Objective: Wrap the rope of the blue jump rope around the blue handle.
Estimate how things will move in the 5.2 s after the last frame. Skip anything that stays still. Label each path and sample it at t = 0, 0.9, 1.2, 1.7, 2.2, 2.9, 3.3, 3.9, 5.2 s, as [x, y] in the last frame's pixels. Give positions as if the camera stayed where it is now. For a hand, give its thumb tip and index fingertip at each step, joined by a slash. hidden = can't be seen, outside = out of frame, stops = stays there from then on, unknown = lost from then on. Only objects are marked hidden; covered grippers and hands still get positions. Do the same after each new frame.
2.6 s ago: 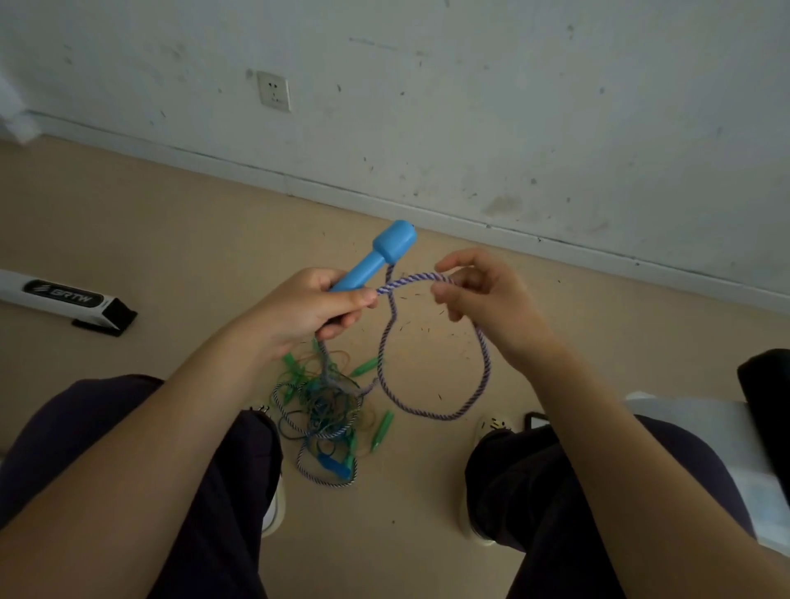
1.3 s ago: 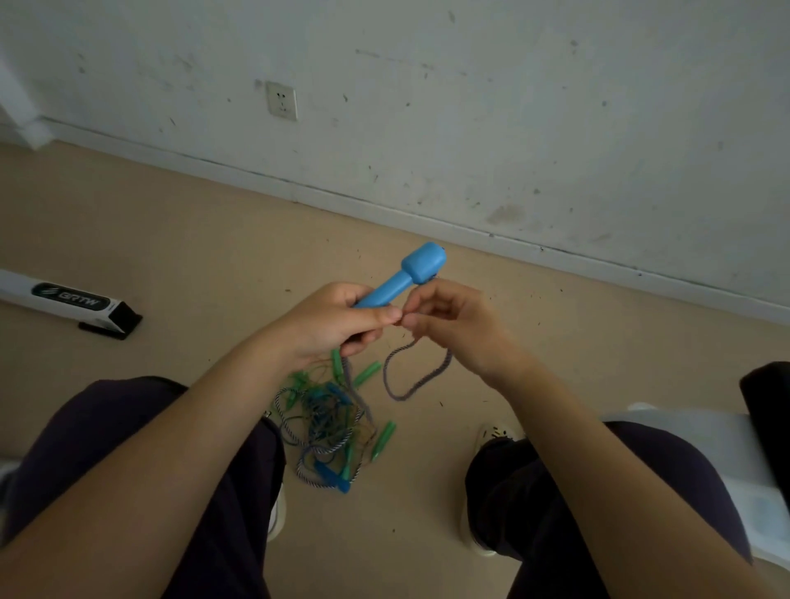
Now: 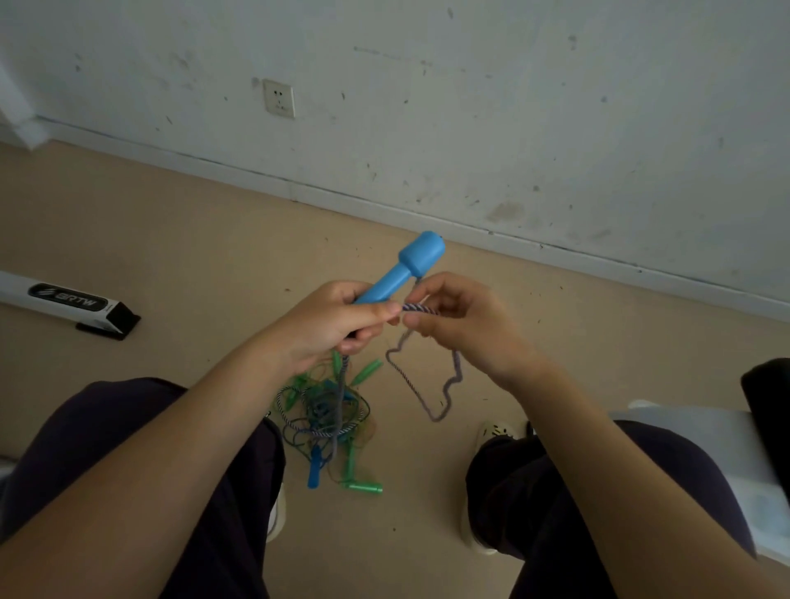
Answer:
blue-handled jump rope with striped cord: [393, 280] [389, 290] [346, 261] [368, 271] [363, 273] [374, 279] [365, 264] [387, 290] [371, 279]
tangled bunch of green and blue jump ropes: [328, 417] [329, 407] [335, 403] [337, 402] [342, 405] [337, 410] [335, 416] [337, 414] [337, 423]
left hand: [400, 307]/[395, 322] [396, 313]/[387, 326] [356, 284]/[351, 300] [377, 296]/[367, 310] [371, 300]/[364, 307] [386, 307]/[375, 313] [373, 290]/[370, 302] [393, 316]/[387, 326] [375, 307]/[371, 311]
right hand: [402, 318]/[410, 303] [379, 340]/[417, 350] [444, 277]/[474, 313] [405, 305]/[422, 324] [419, 298]/[430, 317] [421, 297]/[427, 314] [445, 272]/[445, 298] [399, 322]/[409, 337] [438, 286]/[436, 309]

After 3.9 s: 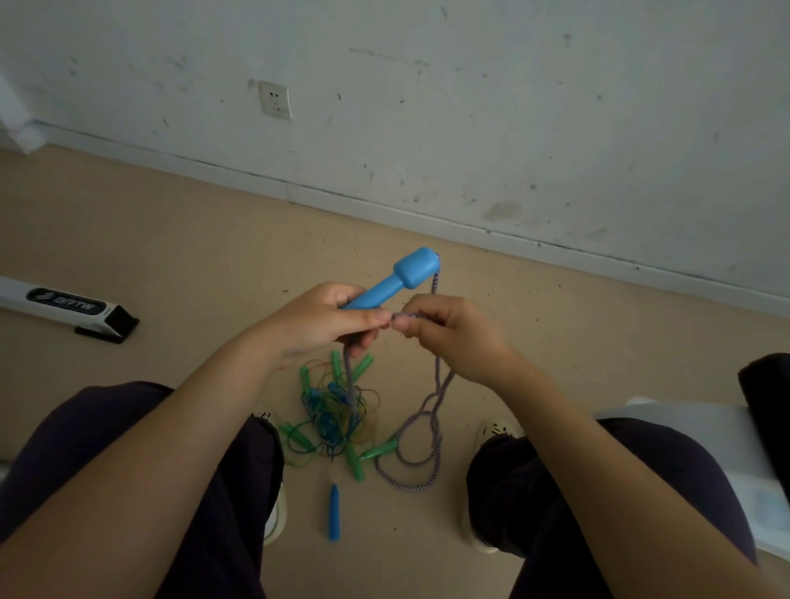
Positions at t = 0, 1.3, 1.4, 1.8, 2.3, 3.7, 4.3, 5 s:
blue-handled jump rope with striped cord: [383, 290] [367, 279] [383, 289] [382, 296] [385, 282] [383, 298] [358, 280] [355, 301]
tangled bunch of green and blue jump ropes: [334, 414] [334, 423] [334, 425] [335, 427] [322, 405] [344, 392] [398, 375] [391, 357]
left hand: [389, 315]/[383, 326] [372, 307]/[368, 311] [387, 318]/[383, 318] [383, 323]/[375, 328] [389, 309]/[380, 310] [381, 327]/[375, 322] [374, 287]/[369, 317] [392, 315]/[376, 317]
right hand: [395, 321]/[406, 336] [433, 286]/[433, 309] [410, 304]/[409, 329] [417, 296]/[425, 323] [418, 284]/[406, 325] [426, 285]/[417, 310] [424, 315]/[421, 324] [425, 292]/[416, 301]

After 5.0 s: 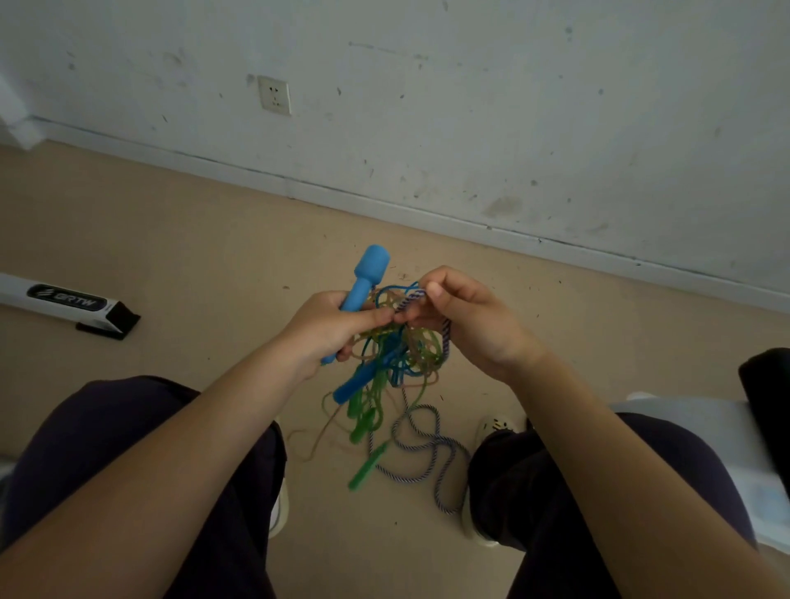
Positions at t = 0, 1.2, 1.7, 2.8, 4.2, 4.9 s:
tangled bunch of green and blue jump ropes: [393, 352] [384, 343] [391, 331] [389, 353] [400, 357] [387, 341]
left hand: [394, 310]/[377, 313] [376, 303]/[365, 305] [380, 300]/[371, 303] [399, 308]/[382, 311] [399, 318]/[371, 327] [390, 309]/[377, 312]
right hand: [427, 287]/[418, 296] [437, 294]/[426, 307] [443, 279]/[432, 292] [396, 309]/[414, 303] [423, 293]/[420, 302] [425, 287]/[418, 303]

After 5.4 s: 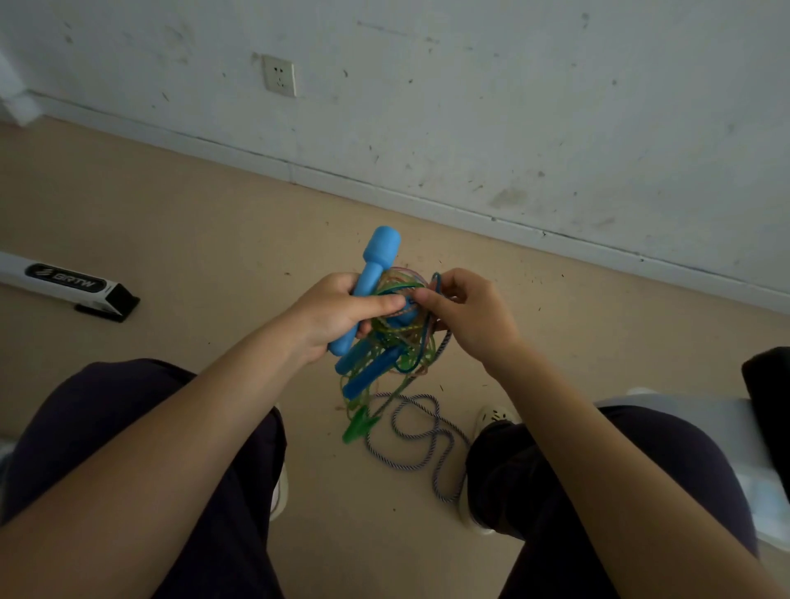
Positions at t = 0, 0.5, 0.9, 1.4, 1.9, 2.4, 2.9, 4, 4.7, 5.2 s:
blue-handled jump rope with striped cord: [367, 282] [358, 289] [370, 298] [356, 287] [362, 292] [360, 285] [349, 284] [356, 303] [358, 318] [356, 316]
tangled bunch of green and blue jump ropes: [395, 332] [396, 339] [406, 334] [384, 329] [390, 335] [386, 339] [381, 340] [395, 415] [383, 417] [375, 413]
left hand: [402, 301]/[394, 302] [394, 276]/[380, 307] [408, 286]/[406, 306] [393, 288]/[377, 300] [404, 314]/[391, 302] [402, 303]/[393, 299] [374, 299]/[366, 296] [386, 318]/[376, 305] [381, 336]/[376, 316] [380, 328]/[367, 323]
right hand: [416, 291]/[427, 296] [420, 288]/[421, 290] [420, 285]/[421, 285] [397, 315]/[423, 300] [405, 318]/[411, 304] [406, 321]/[410, 289] [407, 309]/[414, 277] [429, 316]/[435, 299] [413, 317]/[408, 316] [413, 299]/[398, 296]

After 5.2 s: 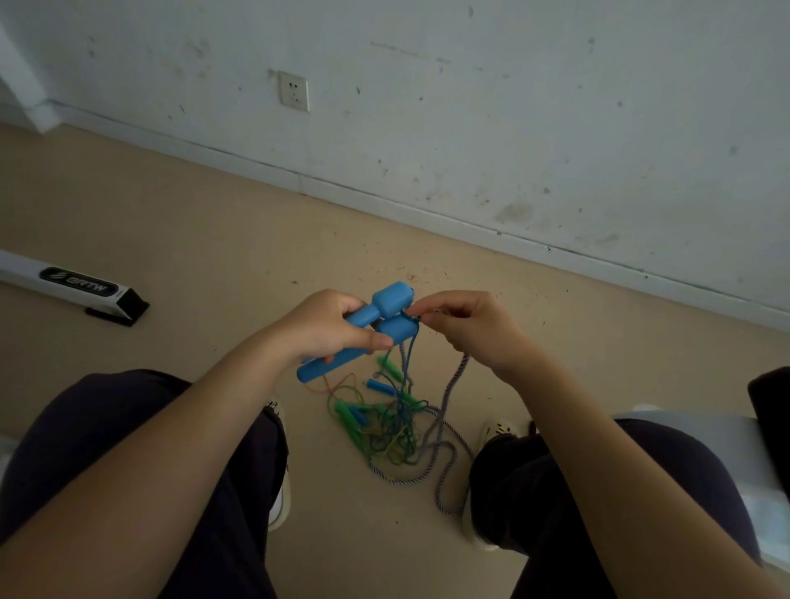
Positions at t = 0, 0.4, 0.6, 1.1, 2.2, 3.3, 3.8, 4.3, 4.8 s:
blue-handled jump rope with striped cord: [368, 326] [372, 319] [374, 316] [387, 305] [375, 309] [415, 291] [388, 270] [427, 362] [429, 314]
tangled bunch of green and blue jump ropes: [384, 422] [385, 424] [385, 425] [386, 430] [345, 433] stops
left hand: [392, 338]/[378, 333] [402, 329]/[386, 326] [405, 327]/[390, 322] [408, 315]/[402, 302] [401, 338]/[386, 323] [418, 317]/[407, 336] [395, 288]/[387, 296] [411, 388]/[402, 386] [424, 340]/[421, 347]
right hand: [425, 311]/[410, 308] [414, 317]/[423, 312] [411, 317]/[413, 312] [415, 304]/[414, 313] [418, 285]/[414, 284] [484, 249]/[463, 274] [420, 309]/[423, 312] [424, 313]/[449, 298] [451, 274]/[443, 283]

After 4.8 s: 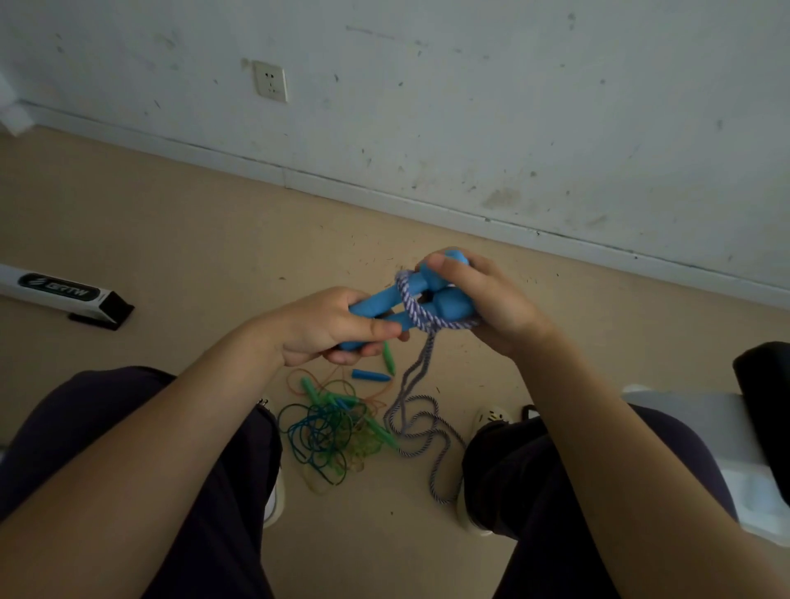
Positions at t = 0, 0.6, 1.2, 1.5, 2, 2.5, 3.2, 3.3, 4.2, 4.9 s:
blue-handled jump rope with striped cord: [405, 305] [374, 250] [384, 265] [399, 278] [385, 273] [358, 240] [398, 301] [400, 323] [412, 333] [388, 259]
left hand: [401, 332]/[400, 339] [380, 268]/[379, 285] [387, 281]/[385, 287] [407, 308]/[399, 311] [398, 293]/[395, 307] [367, 256]/[366, 270] [403, 324]/[386, 323] [407, 344]/[387, 340] [409, 353]/[391, 346] [395, 279]/[388, 291]
right hand: [425, 263]/[419, 272] [401, 278]/[388, 290] [429, 244]/[423, 255] [430, 247]/[426, 257] [418, 256]/[421, 263] [398, 280]/[402, 307] [421, 273]/[424, 283] [407, 292]/[412, 300] [412, 285]/[412, 310] [405, 277]/[397, 280]

